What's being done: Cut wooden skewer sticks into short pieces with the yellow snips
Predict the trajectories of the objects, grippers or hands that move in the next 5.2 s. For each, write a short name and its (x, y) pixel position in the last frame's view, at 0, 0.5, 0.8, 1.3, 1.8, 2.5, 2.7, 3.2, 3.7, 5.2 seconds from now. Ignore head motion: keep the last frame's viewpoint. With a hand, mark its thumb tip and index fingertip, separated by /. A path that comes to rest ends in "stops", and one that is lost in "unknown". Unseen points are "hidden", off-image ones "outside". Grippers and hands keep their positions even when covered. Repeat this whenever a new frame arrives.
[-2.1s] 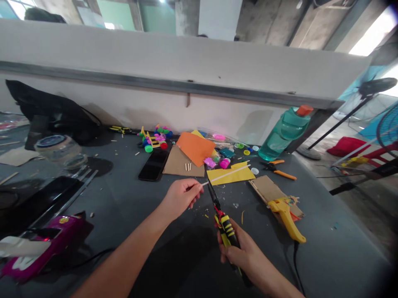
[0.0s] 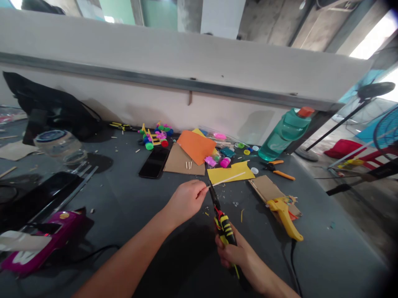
yellow and black snips: (224, 226) (224, 227) (226, 219) (229, 221) (221, 224) (221, 226) (220, 226) (219, 228) (230, 219) (225, 220)
long wooden skewer: (228, 180) (228, 180) (254, 164) stops
left hand: (207, 189)/(204, 198) (208, 188)/(206, 197) (206, 185)/(208, 192) (203, 185)/(206, 191) (204, 187)/(204, 198) (206, 190)/(204, 202) (205, 191)/(203, 203) (203, 194)/(200, 208) (202, 184)/(202, 194) (205, 188)/(207, 192)
right hand: (223, 255)/(218, 234) (217, 248)/(217, 234) (219, 239)/(218, 224) (226, 240)/(222, 219) (225, 242)/(223, 223) (224, 246)/(221, 226) (225, 245)/(222, 227) (223, 249)/(221, 231) (225, 235)/(224, 218) (223, 235)/(224, 220)

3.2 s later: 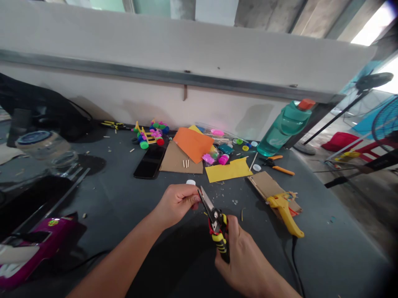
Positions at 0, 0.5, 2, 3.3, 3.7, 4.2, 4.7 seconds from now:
yellow and black snips: (219, 229) (230, 219) (225, 221) (220, 226) (219, 226) (225, 225) (228, 221)
left hand: (201, 195)/(197, 211) (199, 185)/(200, 195) (202, 189)/(205, 193) (201, 191)/(202, 199) (202, 192)/(204, 198) (202, 190)/(205, 196) (200, 188)/(206, 182)
right hand: (224, 251)/(221, 233) (225, 236)/(224, 219) (223, 236)/(224, 221) (223, 243)/(221, 226) (223, 244)/(223, 227) (223, 241)/(221, 224) (227, 236)/(226, 219)

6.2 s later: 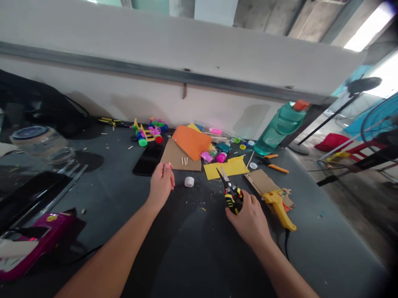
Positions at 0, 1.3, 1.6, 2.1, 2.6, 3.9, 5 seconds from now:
yellow and black snips: (232, 196) (228, 218) stops
long wooden skewer: (251, 159) (248, 158) (226, 176) (203, 163) (216, 173) (209, 177) (211, 175)
short wooden skewer piece: (170, 166) (171, 165) (191, 174) (200, 181) (204, 185) (205, 193) (206, 189)
left hand: (169, 164)/(173, 169) (173, 169)/(173, 167) (193, 178)/(193, 180) (203, 183)/(203, 185) (206, 186)/(207, 191) (207, 190)/(205, 192) (209, 193)/(209, 196)
right hand: (230, 205)/(240, 191) (247, 164)/(250, 162) (229, 178)/(231, 184) (203, 187)/(204, 191) (214, 177)/(213, 181) (209, 181)/(213, 184) (208, 183)/(207, 188)

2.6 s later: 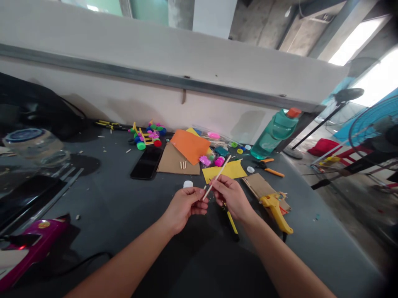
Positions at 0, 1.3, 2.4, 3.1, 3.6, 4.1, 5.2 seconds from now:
long wooden skewer: (217, 177) (212, 181) (213, 179) (210, 182) (209, 181) (214, 176) (202, 165)
short wooden skewer piece: (204, 190) (204, 197) (206, 194) (204, 198) hidden hidden hidden
left hand: (206, 190)/(207, 195) (207, 194)/(205, 197) (209, 197)/(209, 200) (208, 197)/(209, 203) (208, 197)/(207, 203) (208, 198)/(209, 207) (186, 184)/(190, 188)
right hand: (214, 182)/(213, 185) (209, 185)/(213, 188) (207, 187)/(206, 192) (206, 187)/(203, 190) (204, 190)/(202, 193) (206, 190)/(205, 194) (232, 234)/(224, 210)

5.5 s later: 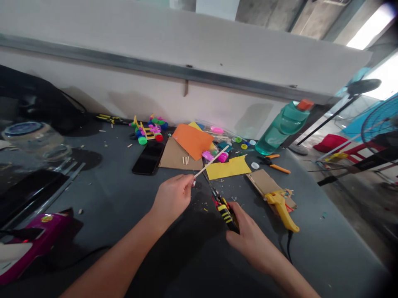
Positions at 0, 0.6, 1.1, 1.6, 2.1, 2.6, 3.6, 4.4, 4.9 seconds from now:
yellow and black snips: (225, 213) (222, 216) (221, 216) (223, 219) (224, 221) (225, 223) (224, 221) (233, 216) (233, 215)
long wooden skewer: (209, 163) (212, 167) (212, 170) (214, 169) (216, 170) (218, 171) (218, 171) (226, 171) (226, 171)
short wooden skewer piece: hidden hidden hidden hidden (199, 180) (200, 181) (200, 181) (182, 177) (174, 175)
left hand: (189, 183)/(193, 187) (190, 184)/(192, 189) (186, 186)/(191, 190) (192, 183)/(195, 187) (194, 183)/(198, 183) (195, 183)/(199, 184) (195, 181)/(200, 182) (176, 173)/(178, 176) (172, 176)/(171, 177)
right hand: (233, 233)/(222, 210) (230, 238)/(218, 221) (230, 238)/(220, 225) (230, 241)/(221, 230) (228, 243)/(219, 230) (230, 245)/(219, 229) (227, 243)/(218, 228) (229, 233)/(225, 219) (229, 233)/(226, 220)

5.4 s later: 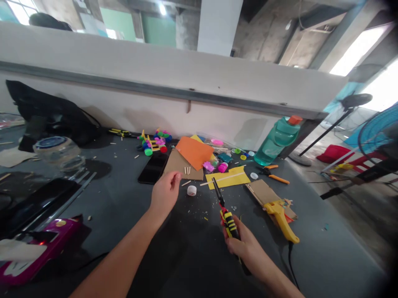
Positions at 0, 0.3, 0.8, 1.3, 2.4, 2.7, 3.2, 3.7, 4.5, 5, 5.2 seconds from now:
yellow and black snips: (229, 221) (226, 226) (226, 226) (225, 227) (223, 226) (222, 224) (224, 224) (224, 227) (235, 215) (226, 222) (225, 223)
long wooden skewer: (223, 179) (221, 178) (221, 180) (220, 181) (218, 185) (218, 183) (219, 186) (230, 188) stops
left hand: (180, 175)/(183, 175) (200, 190)/(203, 191) (198, 190)/(202, 191) (200, 193)/(204, 193) (200, 192)/(204, 195) (200, 192)/(204, 194) (201, 195)/(208, 196) (203, 197)/(206, 200) (211, 197)/(211, 195) (206, 191)/(208, 190) (207, 192)/(208, 190)
right hand: (228, 242)/(223, 228) (227, 248)/(220, 232) (225, 251)/(218, 234) (225, 252)/(217, 234) (219, 250)/(215, 232) (219, 248)/(215, 232) (223, 244)/(215, 231) (221, 250)/(217, 234) (234, 223)/(224, 215) (224, 239)/(226, 221) (225, 238)/(227, 220)

